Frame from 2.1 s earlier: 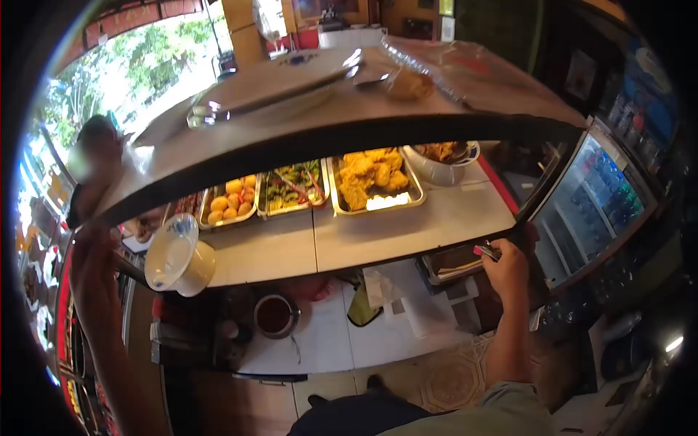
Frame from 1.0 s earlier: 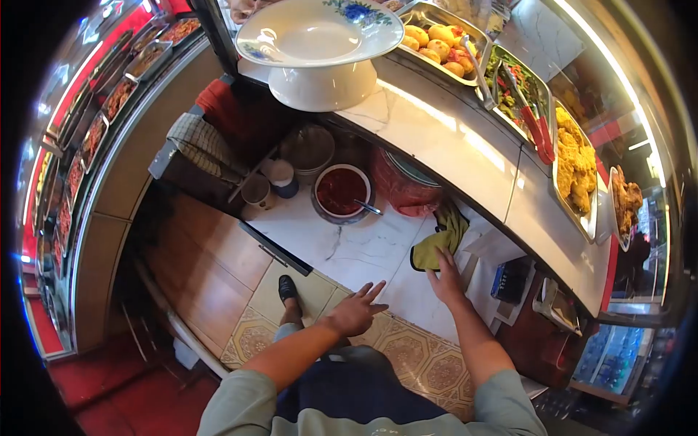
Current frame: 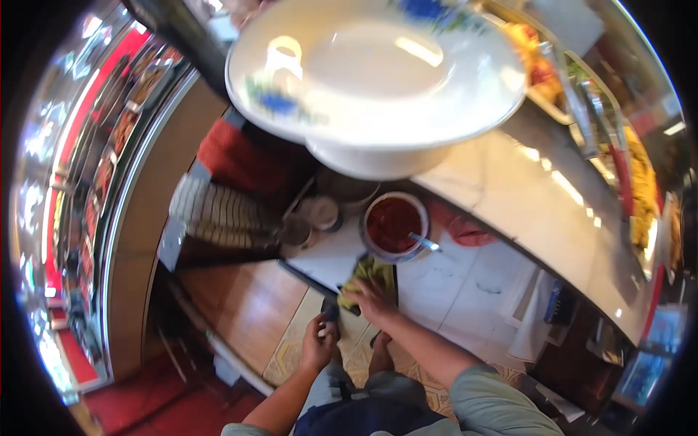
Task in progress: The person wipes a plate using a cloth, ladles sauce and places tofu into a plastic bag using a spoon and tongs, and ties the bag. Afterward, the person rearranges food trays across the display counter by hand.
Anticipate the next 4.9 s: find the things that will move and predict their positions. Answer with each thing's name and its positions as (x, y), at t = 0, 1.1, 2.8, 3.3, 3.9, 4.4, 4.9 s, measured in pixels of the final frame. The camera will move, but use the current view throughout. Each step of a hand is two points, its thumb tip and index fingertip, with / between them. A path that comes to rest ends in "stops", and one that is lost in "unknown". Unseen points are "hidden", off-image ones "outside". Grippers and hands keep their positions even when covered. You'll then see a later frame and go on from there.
white plate with blue flowers: (374, 71) (374, 71) (340, 183) (406, 342) (395, 346) (408, 346) (421, 363)
yellow-green cloth: (371, 281) (518, 316) (515, 366) (420, 416) (458, 399) (498, 356) (466, 351)
left hand: (334, 333)/(330, 316) (375, 373)/(415, 367) (164, 328)/(188, 269) outside/(375, 411) outside/(362, 423) (367, 415)/(372, 395) (376, 435)/(375, 407)
right hand: (361, 300)/(345, 291) (511, 340)/(522, 304) (553, 363)/(523, 339) (445, 417)/(437, 417) (469, 403)/(463, 391) (484, 396)/(467, 376) (467, 387)/(495, 345)

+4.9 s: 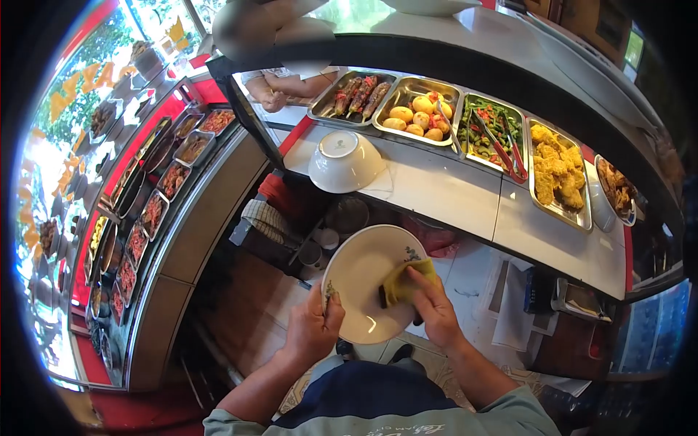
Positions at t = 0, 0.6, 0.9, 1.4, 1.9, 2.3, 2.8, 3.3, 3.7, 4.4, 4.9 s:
white plate with blue flowers: (373, 283) (365, 279) (321, 167) (334, 138) stops
yellow-green cloth: (405, 282) (434, 263) (433, 292) (434, 303) (435, 290) (435, 290) (435, 290) (435, 290) (435, 290) hidden hidden
left hand: (339, 300)/(337, 278) (331, 296)/(328, 267) (274, 188)/(283, 180) (295, 146)/(307, 147) (288, 230)/(289, 217) (306, 281)/(296, 260) (308, 270)/(303, 255) (314, 259)/(311, 246) (335, 247)/(330, 235) unknown
right hand: (407, 302)/(414, 268) (426, 262)/(424, 258) (433, 288)/(436, 287) (432, 307)/(447, 291) (357, 270)/(357, 259) (307, 249)/(306, 240) (310, 256)/(312, 251) (320, 246)/(322, 230) (320, 249)/(327, 234) unknown

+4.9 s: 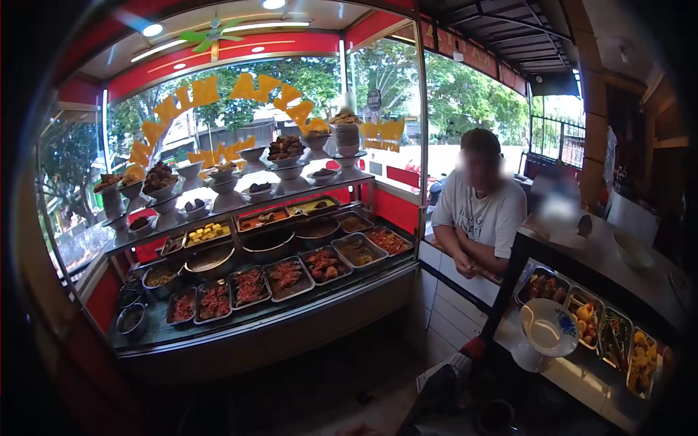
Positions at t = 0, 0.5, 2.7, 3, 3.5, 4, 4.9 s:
small clear plastic bag: hidden (249, 369) hidden (286, 302) (235, 269) (236, 255) (216, 256)
left hand: (377, 434)/outside (240, 361)/(240, 359) unknown
right hand: outside (287, 380)/(294, 376) unknown

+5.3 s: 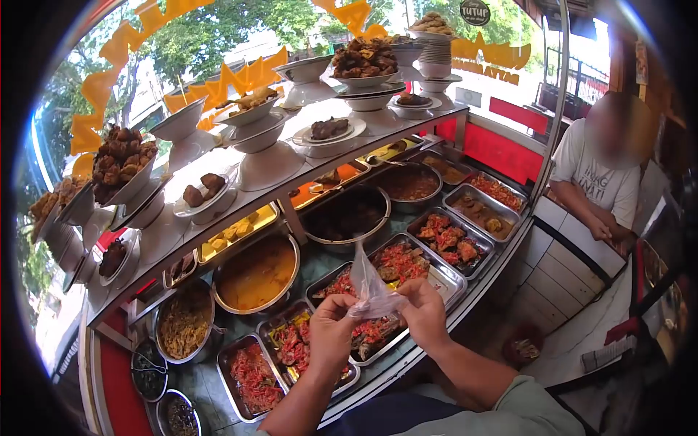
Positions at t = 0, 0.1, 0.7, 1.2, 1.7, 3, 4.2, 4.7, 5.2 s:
small clear plastic bag: (371, 290) (371, 285) (423, 291) (415, 285) (389, 303) (397, 320) (379, 303) (385, 285) (391, 272)
metal ladle: (393, 162) (393, 162) (393, 162) (393, 162) (393, 162) (393, 162) (397, 149) (400, 145) (403, 144)
left hand: (358, 306)/(354, 303) (369, 303)/(373, 301) (403, 295)/(407, 277) (404, 298)/(400, 284) (367, 315)/(367, 300) (402, 339)/(391, 295) (381, 297)/(350, 291) (385, 279)/(363, 270) (402, 265)/(365, 265)
right hand: (396, 300)/(398, 297) (406, 288)/(403, 285) (453, 285)/(426, 283) (424, 297)/(430, 272) (402, 323)/(386, 318) (416, 331)/(401, 306) (403, 154)/(401, 154) (403, 150)/(400, 148) (405, 148)/(405, 148)

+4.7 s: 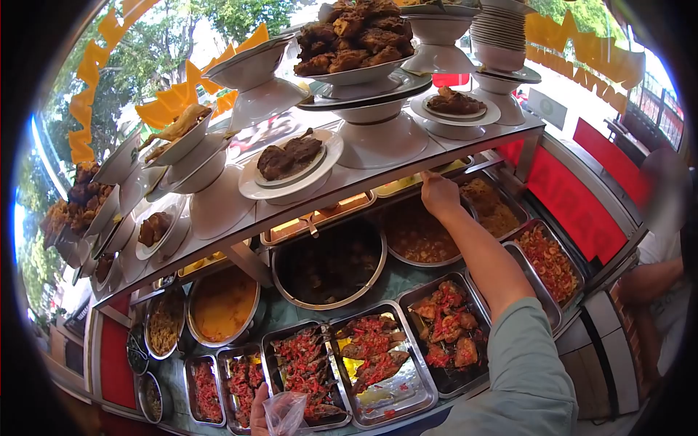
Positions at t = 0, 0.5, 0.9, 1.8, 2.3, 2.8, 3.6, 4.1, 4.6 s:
small clear plastic bag: (285, 413) (286, 412) (279, 420) (265, 420) (269, 427) (274, 433) (297, 411) (325, 353) (353, 375)
metal ladle: (422, 174) (428, 173) (412, 182) (422, 182) (432, 176) (422, 180) (416, 196) (409, 273) (366, 402)
left hand: (284, 411)/(273, 383) (290, 419)/(273, 382) (277, 420)/(264, 392) (269, 430)/(253, 403) outside/(262, 406) (272, 430)/(253, 407) (299, 416)/(269, 382) (334, 369)/(309, 317) (358, 392)/(348, 332)
right hand: (426, 183)/(425, 177) (430, 180)/(432, 177) (414, 183)/(417, 181) (425, 174)/(421, 180) (435, 172)/(432, 177) (441, 170)/(436, 174) (453, 183)/(446, 186) (482, 242)/(467, 247) (443, 379)/(430, 376)

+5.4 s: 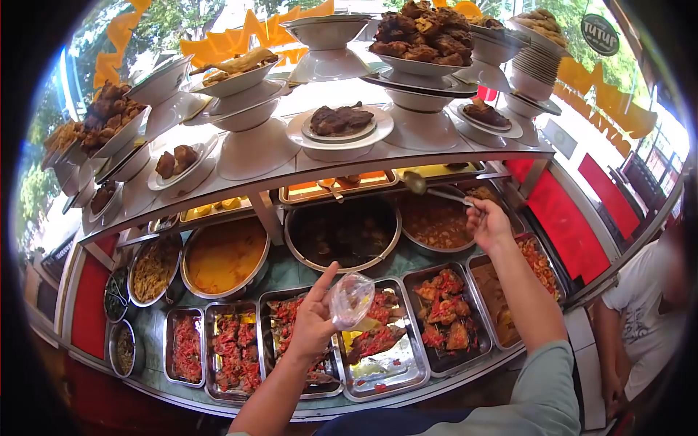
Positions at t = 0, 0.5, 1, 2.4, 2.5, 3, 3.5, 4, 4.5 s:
small clear plastic bag: (352, 302) (322, 315) (317, 323) (354, 300) (367, 295) (394, 310) (374, 287) (338, 293) (322, 302)
metal ladle: (438, 193) (447, 170) (440, 172) (442, 223) (441, 248) (414, 336) (422, 243) (453, 168) (439, 173)
left hand: (358, 321)/(335, 266) (332, 331)/(297, 280) (330, 342)/(291, 289) (361, 313)/(343, 262) (369, 310)/(355, 259) (393, 324)/(389, 268) (378, 300)/(359, 251) (344, 299)/(314, 257) (324, 303)/(297, 266)
right hand: (477, 200)/(467, 199) (448, 167)/(449, 168) (444, 168)/(439, 171) (496, 220)/(483, 221) (503, 237)/(489, 239) (456, 340)/(450, 332) (479, 234)/(465, 235) (455, 165)/(458, 165) (444, 163)/(439, 169)

